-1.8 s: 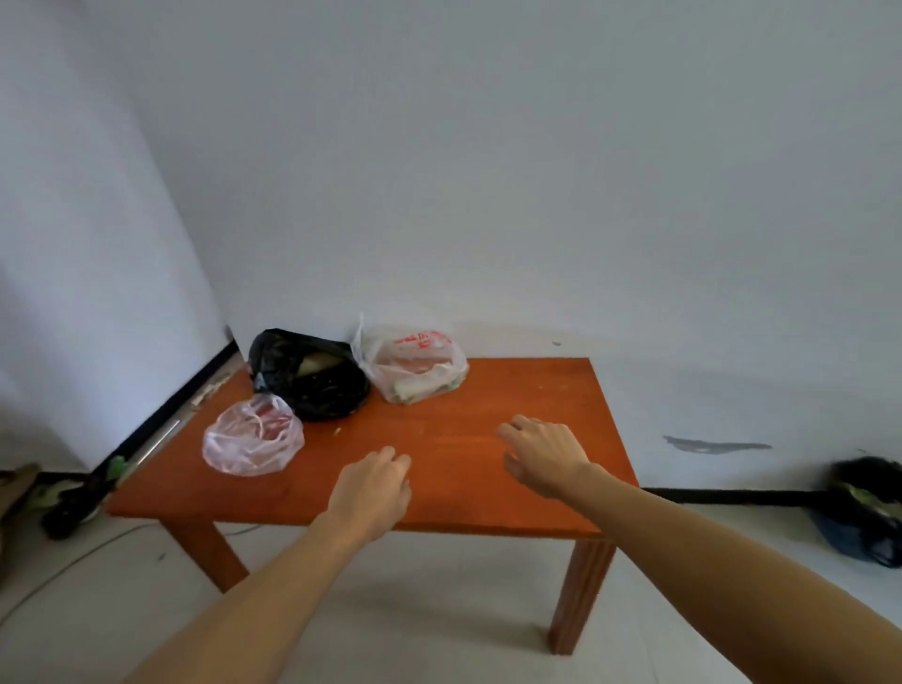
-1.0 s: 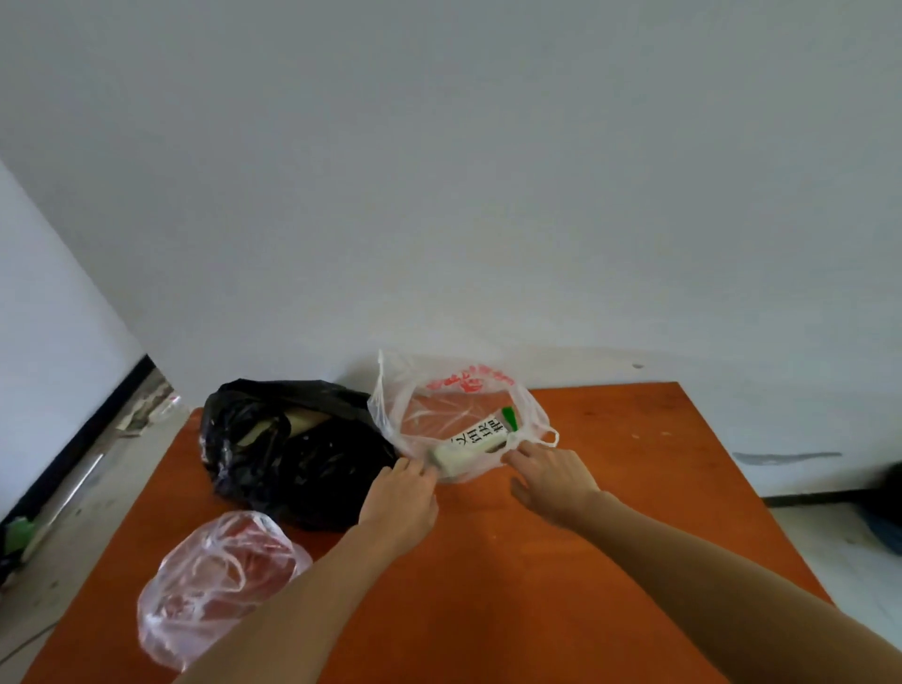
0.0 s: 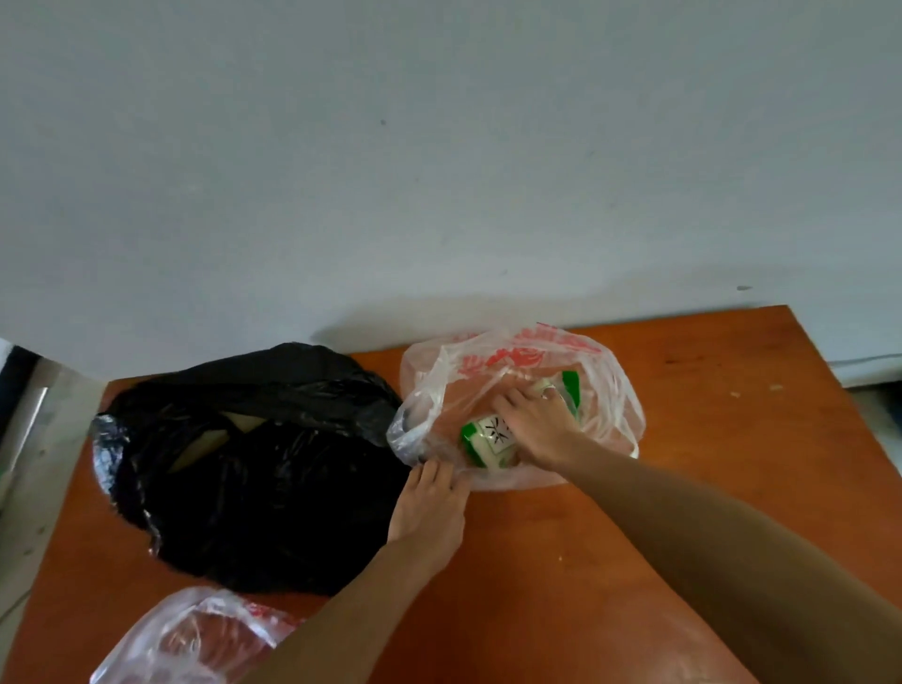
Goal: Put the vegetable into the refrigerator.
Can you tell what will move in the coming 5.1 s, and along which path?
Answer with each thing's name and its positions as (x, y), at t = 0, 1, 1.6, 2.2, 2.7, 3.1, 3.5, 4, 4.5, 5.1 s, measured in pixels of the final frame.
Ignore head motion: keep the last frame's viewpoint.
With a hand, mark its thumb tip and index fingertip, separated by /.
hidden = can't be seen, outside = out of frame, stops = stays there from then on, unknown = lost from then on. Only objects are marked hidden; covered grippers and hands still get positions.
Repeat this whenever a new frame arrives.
green and white food packet: (519, 422) outside hidden hidden hidden hidden hidden hidden hidden hidden
left hand: (455, 498)/(462, 463) (856, 675)/(849, 621) unknown
right hand: (523, 449)/(499, 400) outside unknown

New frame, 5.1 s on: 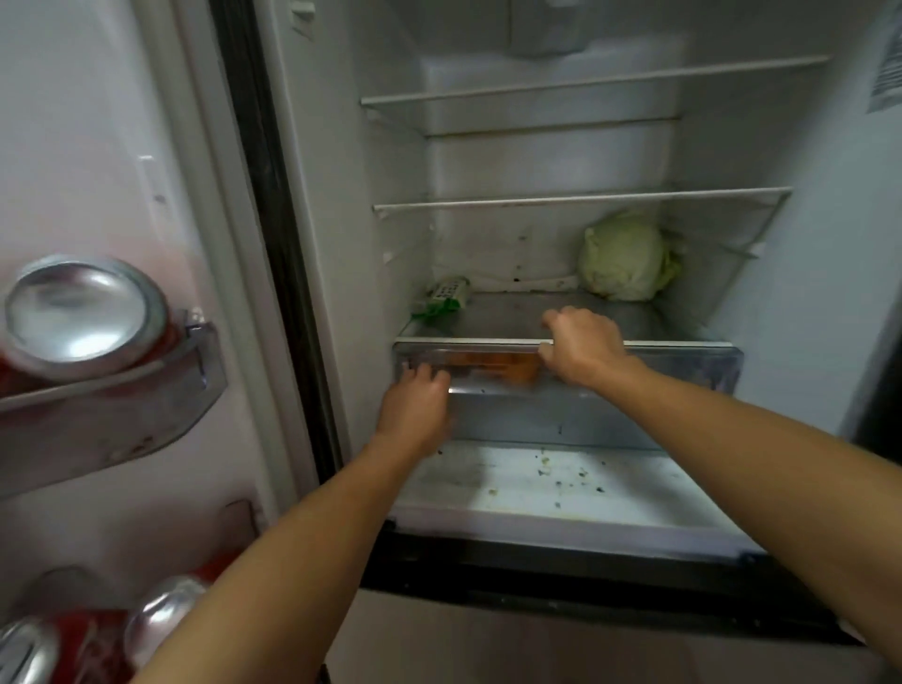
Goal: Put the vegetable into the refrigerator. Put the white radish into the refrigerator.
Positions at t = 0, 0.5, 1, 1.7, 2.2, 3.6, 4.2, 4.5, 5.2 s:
left hand: (441, 402)/(437, 379) outside unknown
right hand: (547, 339)/(550, 322) (495, 628)/(480, 576) unknown

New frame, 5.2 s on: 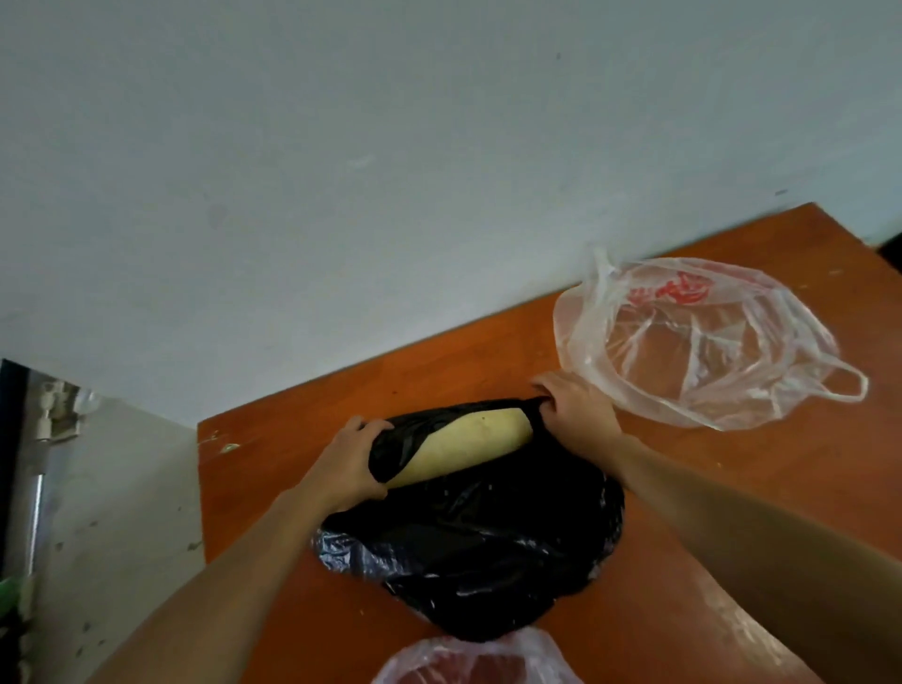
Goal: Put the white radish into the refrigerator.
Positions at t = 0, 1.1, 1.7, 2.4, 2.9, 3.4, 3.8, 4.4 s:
white radish: (459, 446) (422, 386) outside hidden hidden hidden hidden hidden
black plastic bag: (476, 522) (453, 505) (532, 609) hidden hidden hidden hidden hidden
left hand: (389, 491)/(391, 431) (339, 498)/(349, 462) (652, 489)/(644, 424) unknown
right hand: (552, 402)/(532, 383) (418, 426)/(418, 346) outside unknown

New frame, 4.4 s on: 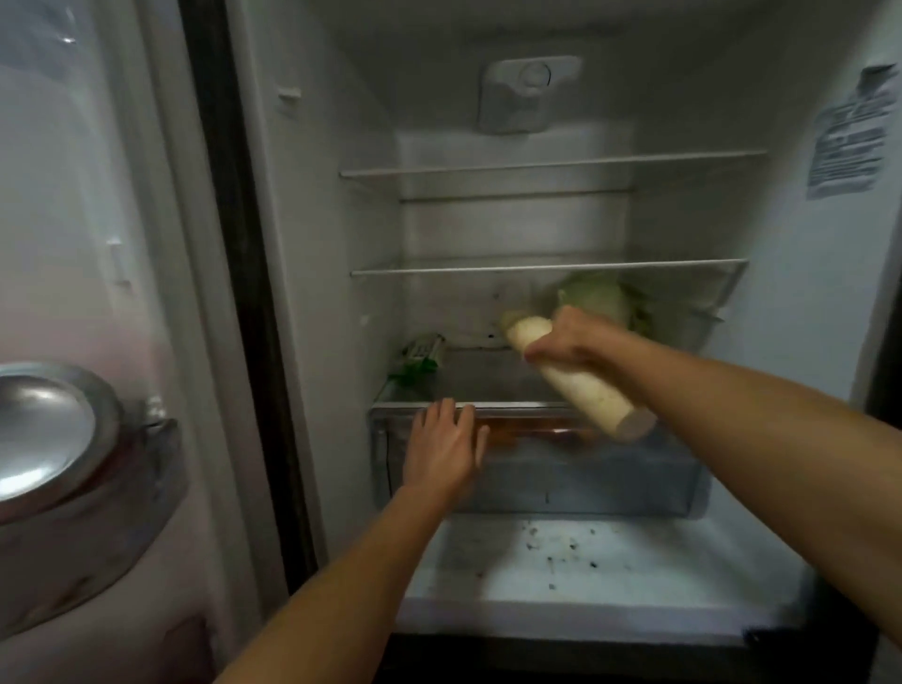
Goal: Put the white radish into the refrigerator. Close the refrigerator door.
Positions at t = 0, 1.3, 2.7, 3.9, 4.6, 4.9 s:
white radish: (578, 375) (534, 354) (549, 356) stops
refrigerator door with torn white paper: (92, 346) (92, 346) outside (289, 411) (360, 314) (382, 317)
left hand: (484, 424)/(469, 412) (453, 465)/(450, 416) outside outside (322, 598)/(316, 498) (373, 569)/(363, 477)
right hand: (521, 354)/(557, 345) (534, 363)/(559, 359) outside outside outside/(467, 581) (476, 586)/(508, 504)

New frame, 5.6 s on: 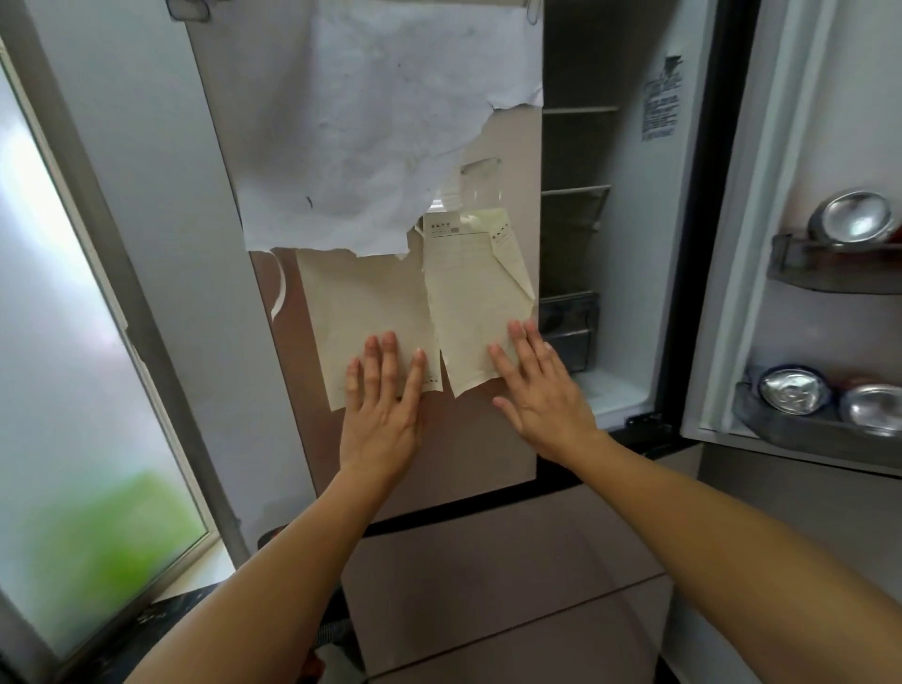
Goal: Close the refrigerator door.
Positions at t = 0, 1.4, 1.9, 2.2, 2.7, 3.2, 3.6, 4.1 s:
refrigerator door with torn white paper: (395, 247) (381, 222) stops
refrigerator door with cream paper sheet: (815, 247) (849, 176) (883, 192) (865, 197) (717, 209) (638, 221) (627, 229) (714, 219)
left hand: (414, 401)/(413, 347) outside (827, 365)/(817, 276) (736, 411)/(711, 330) (658, 354)/(621, 308) (573, 349)/(556, 300) (551, 350)/(537, 305) (551, 354)/(539, 308)
right hand: (498, 398)/(499, 339) outside outside outside (737, 399)/(726, 363) (614, 394)/(616, 337) (599, 386)/(600, 336) (708, 289)/(691, 265)

